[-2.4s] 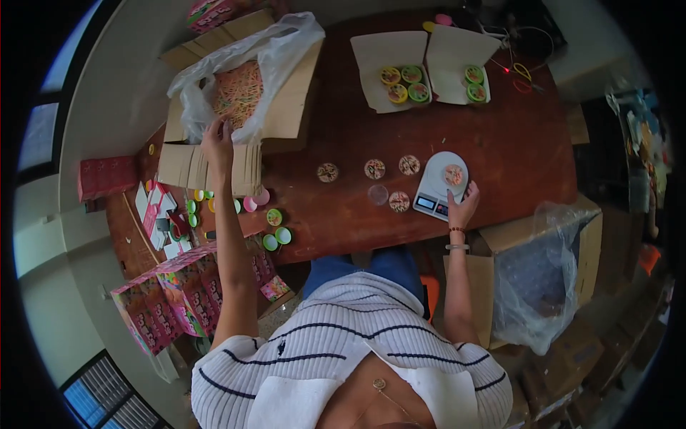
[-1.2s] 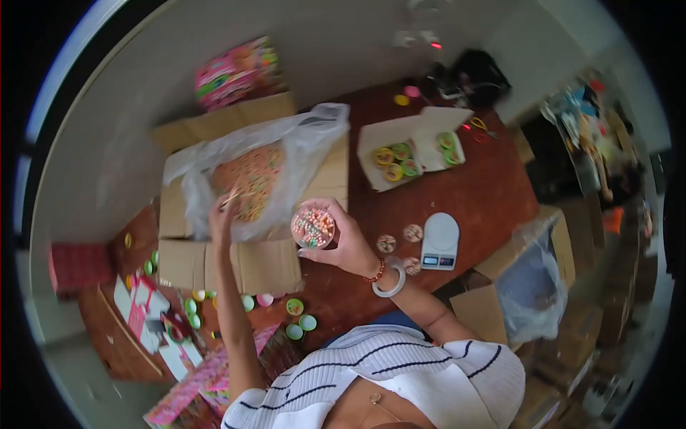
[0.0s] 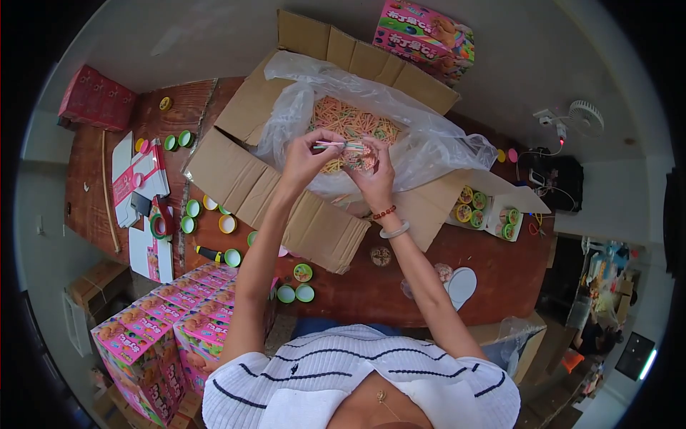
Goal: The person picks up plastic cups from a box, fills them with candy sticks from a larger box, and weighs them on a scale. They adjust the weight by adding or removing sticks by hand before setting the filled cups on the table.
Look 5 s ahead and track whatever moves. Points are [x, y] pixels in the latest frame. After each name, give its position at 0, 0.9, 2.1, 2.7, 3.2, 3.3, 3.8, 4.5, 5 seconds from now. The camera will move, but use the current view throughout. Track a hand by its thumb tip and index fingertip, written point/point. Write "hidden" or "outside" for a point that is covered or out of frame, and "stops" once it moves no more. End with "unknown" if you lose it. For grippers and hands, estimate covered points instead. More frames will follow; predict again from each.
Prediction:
clear cup of candy sticks: [359, 157] [355, 157] [370, 162] [466, 291] stops
small bunch of candy sticks: [332, 145] [352, 142] [363, 150] [374, 244] [444, 299] [439, 306] [435, 328] [471, 294] [456, 291]
left hand: [338, 147]/[341, 141] [356, 145]/[356, 135] [371, 147]/[376, 136] [382, 230]/[382, 226] [442, 299]/[442, 294] [436, 304]/[437, 301] [437, 327]/[438, 321] [472, 296]/[474, 293] [474, 299]/[474, 298]
right hand: [344, 165]/[365, 139] [343, 171]/[357, 141] [353, 169]/[377, 148] [459, 297]/[479, 288] [466, 294]/[486, 295] [465, 305]/[481, 302] [437, 333]/[431, 327] [459, 334]/[459, 329] [445, 337]/[447, 333]

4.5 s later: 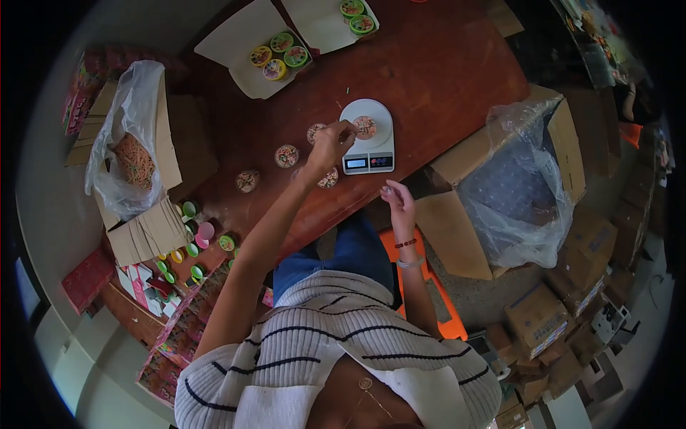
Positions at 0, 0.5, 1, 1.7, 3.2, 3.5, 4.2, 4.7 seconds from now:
clear cup of candy sticks: [364, 128] [364, 128] [364, 128] [361, 127] [284, 214] [283, 213] [289, 180] [298, 159]
pink plastic lid: [206, 230] [206, 230] [206, 230] [206, 230] [250, 220] [260, 218] [274, 179] [284, 156]
small bunch of candy sticks: [347, 133] [320, 148] [295, 163] hidden hidden hidden hidden hidden
left hand: [352, 134]/[352, 128] [368, 133]/[371, 130] [295, 163]/[296, 156] [266, 231]/[268, 226] [237, 221]/[246, 185] [258, 219]/[252, 186] [272, 174]/[268, 162] [288, 151]/[277, 139]
right hand: [389, 189]/[388, 182] [385, 201]/[386, 193] [383, 194]/[383, 186] [352, 138]/[363, 110] [281, 238]/[265, 198] [277, 220]/[281, 193] [294, 159]/[282, 157] [310, 140]/[291, 147]

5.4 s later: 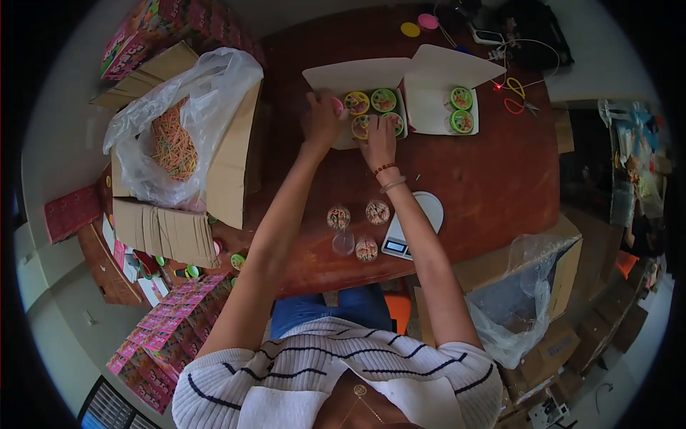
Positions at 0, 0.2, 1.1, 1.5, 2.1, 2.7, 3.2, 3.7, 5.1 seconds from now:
clear cup of candy sticks: [377, 211] [377, 211] [422, 228] [422, 226] [423, 228] [384, 255] [370, 263] [292, 283] [181, 225]
small bunch of candy sticks: hidden hidden hidden hidden [154, 151] [359, 268] [369, 274] hidden hidden
left hand: [345, 110]/[330, 98] [346, 110]/[332, 93] [174, 156]/[174, 147] [187, 147]/[182, 147] [145, 163]/[147, 154] [364, 272]/[370, 262] [363, 279]/[371, 273] [294, 294]/[291, 290] [187, 128]/[186, 118]
right hand: [360, 139]/[369, 116] [355, 144]/[369, 119] [417, 246]/[440, 233] [431, 287]/[444, 281] [411, 233]/[434, 223] [372, 265]/[400, 249] [363, 270]/[385, 255] [292, 292]/[301, 271] [183, 244]/[179, 207]

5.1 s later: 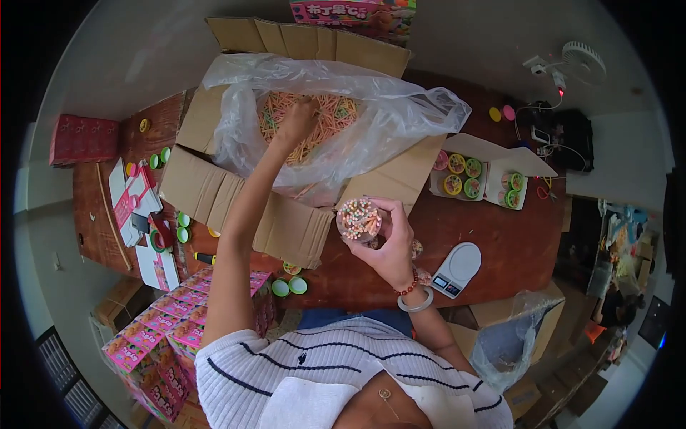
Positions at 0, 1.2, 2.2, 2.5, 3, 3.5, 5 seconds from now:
clear cup of candy sticks: [360, 220] [349, 178] [481, 283] [473, 272] stops
small bunch of candy sticks: hidden [301, 168] [491, 286] [476, 269] [479, 270] [480, 269] hidden
left hand: [315, 116]/[318, 105] [313, 176]/[314, 163] [494, 284]/[490, 280] [476, 266]/[476, 266] [478, 270]/[479, 269] stops
right hand: [349, 239]/[371, 203] [335, 196]/[361, 166] [478, 287]/[491, 287] [467, 272]/[483, 273] [478, 279]/[482, 277] [481, 280]/[487, 278] [480, 274]/[484, 270]

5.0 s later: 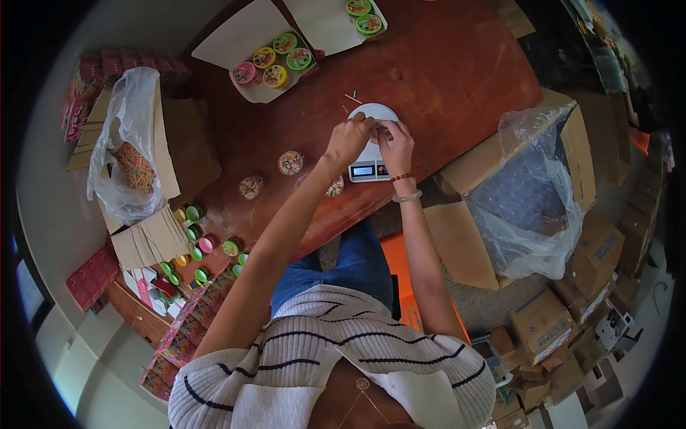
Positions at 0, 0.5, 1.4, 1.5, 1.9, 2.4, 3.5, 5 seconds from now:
thin candy sticks: hidden hidden [145, 179] [135, 184] [197, 160] [362, 128] [374, 127] [377, 126]
left hand: [374, 132]/[373, 126] [112, 183]/[112, 171] [145, 179]/[144, 184] [137, 182]/[140, 184] [106, 197]/[106, 192] [360, 133]/[360, 128] [372, 126]/[373, 121] [370, 130]/[373, 127]
right hand: [380, 132]/[378, 123] [392, 142]/[393, 137] [386, 144]/[386, 141] [388, 142]/[389, 138] [391, 144]/[393, 141] [389, 143]/[390, 138] [402, 174]/[403, 170] [379, 133]/[380, 125]

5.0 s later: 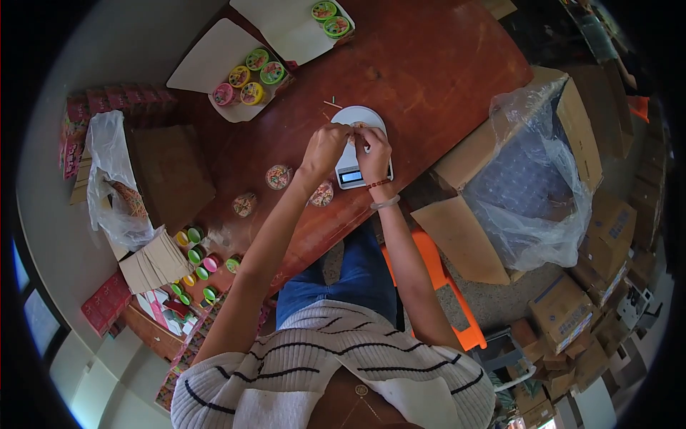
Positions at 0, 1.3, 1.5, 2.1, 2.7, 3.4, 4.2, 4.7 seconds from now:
clear cup of candy sticks: [358, 135] [358, 135] [358, 135] [358, 135] [358, 135] [347, 145] [342, 170] [282, 210]
thin candy sticks: [354, 129] [320, 142] [342, 144] hidden hidden hidden hidden hidden
single orange candy stick: [332, 104] [332, 104] [332, 104] [332, 104] [313, 108] [215, 233] hidden hidden
left hand: [347, 134]/[350, 131] [318, 147]/[317, 139] [338, 149]/[338, 142] [355, 145]/[352, 137] [306, 114]/[301, 110] [208, 247]/[205, 243] [249, 239]/[235, 232] [252, 272]/[233, 272]
right hand: [358, 136]/[357, 128] [401, 180]/[400, 173] [399, 178]/[398, 170] [394, 178]/[392, 171] [400, 193]/[400, 186] [327, 154]/[341, 128] [314, 188]/[333, 155] [267, 236]/[263, 200]

